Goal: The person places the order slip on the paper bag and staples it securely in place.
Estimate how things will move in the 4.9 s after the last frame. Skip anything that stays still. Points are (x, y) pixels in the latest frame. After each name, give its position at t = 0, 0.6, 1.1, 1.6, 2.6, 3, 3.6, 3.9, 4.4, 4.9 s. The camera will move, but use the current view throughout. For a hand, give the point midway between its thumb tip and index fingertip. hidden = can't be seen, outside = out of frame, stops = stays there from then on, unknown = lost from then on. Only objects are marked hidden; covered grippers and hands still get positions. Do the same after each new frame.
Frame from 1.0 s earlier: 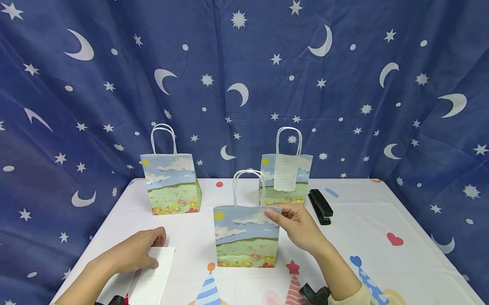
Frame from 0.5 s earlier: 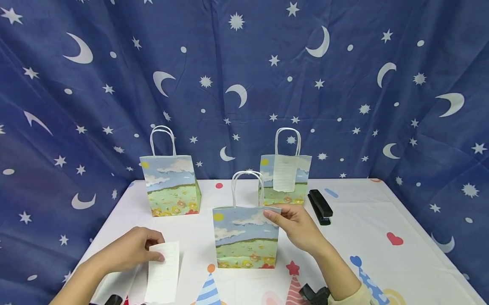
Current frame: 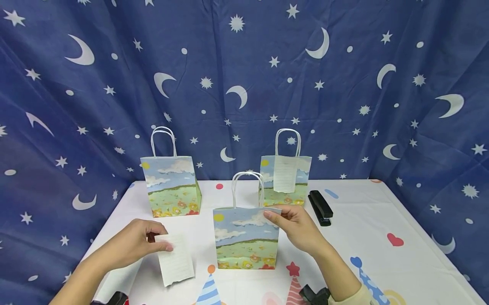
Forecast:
white paper order slip: (175, 259) (190, 253) (206, 251) (220, 238) (228, 234) (229, 233) (240, 229) (245, 228) stops
left hand: (168, 247) (177, 245) (191, 246) (204, 232) (227, 222) (226, 223) (224, 220) (228, 220) (238, 220) (238, 222)
right hand: (271, 222) (271, 222) (268, 221) (274, 223) (274, 222) (275, 222) (263, 216) (258, 218) stops

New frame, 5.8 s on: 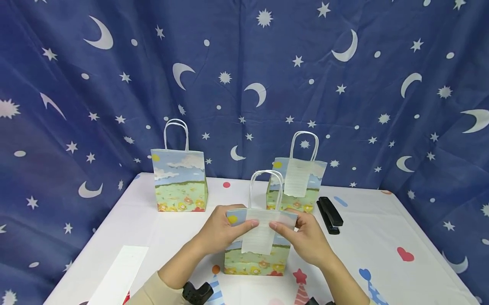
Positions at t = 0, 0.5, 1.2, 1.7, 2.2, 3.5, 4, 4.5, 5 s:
right hand: (270, 222) (270, 220) (270, 222) (277, 220) (309, 196) (334, 206) (334, 209) (334, 209) (326, 213)

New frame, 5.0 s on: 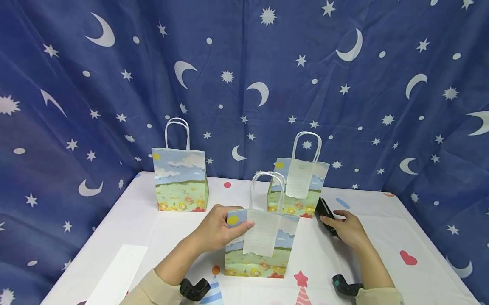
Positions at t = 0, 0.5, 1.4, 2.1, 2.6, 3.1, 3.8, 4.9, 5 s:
black stapler: (326, 216) (327, 215) (332, 206) (337, 199) (343, 191) (344, 186) (342, 185) (337, 186) (337, 187)
right hand: (328, 214) (331, 213) (338, 204) (341, 199) (346, 193) (347, 189) (343, 186) (335, 188) (336, 188)

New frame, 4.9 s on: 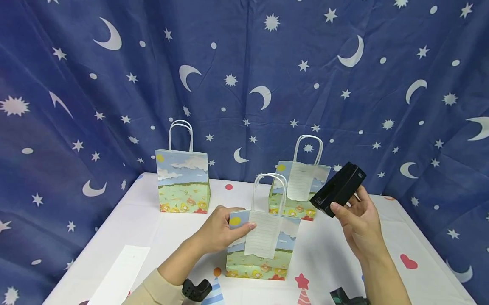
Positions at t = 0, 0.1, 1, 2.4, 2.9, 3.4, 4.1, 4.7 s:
black stapler: (338, 189) (338, 190) (332, 200) (286, 197) (274, 200) (271, 205) stops
left hand: (245, 229) (245, 229) (246, 229) (246, 229) (247, 228) (247, 228) (247, 227) (258, 220)
right hand: (337, 191) (337, 191) (320, 205) (279, 195) (275, 197) (265, 212) stops

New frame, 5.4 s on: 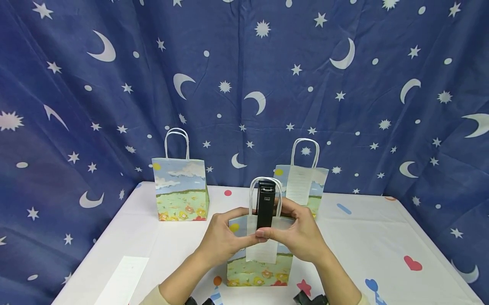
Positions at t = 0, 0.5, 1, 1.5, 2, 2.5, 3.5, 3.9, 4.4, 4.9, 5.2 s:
black stapler: (265, 208) (264, 208) (264, 207) (264, 207) (263, 206) (263, 206) (268, 213) (280, 205) (296, 200) (326, 184) (331, 178)
left hand: (262, 226) (263, 226) (263, 224) (263, 224) (262, 224) (261, 224) (255, 222) (250, 233) (256, 231) stops
right hand: (259, 219) (259, 220) (258, 220) (259, 218) (258, 216) (258, 217) (266, 215) (274, 211) (286, 204) (313, 191) (321, 181)

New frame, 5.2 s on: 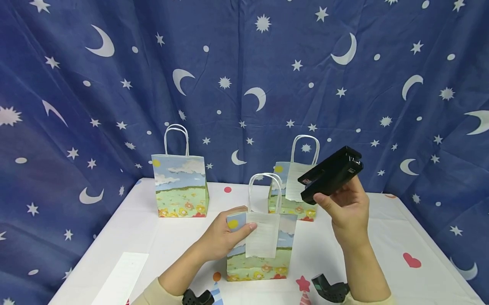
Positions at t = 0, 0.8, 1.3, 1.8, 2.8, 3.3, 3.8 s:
black stapler: (331, 175) (352, 166) (357, 167) (354, 172) (342, 190) (333, 198) (329, 206)
right hand: (321, 179) (348, 169) (353, 167) (352, 172) (342, 187) (335, 196) (332, 202)

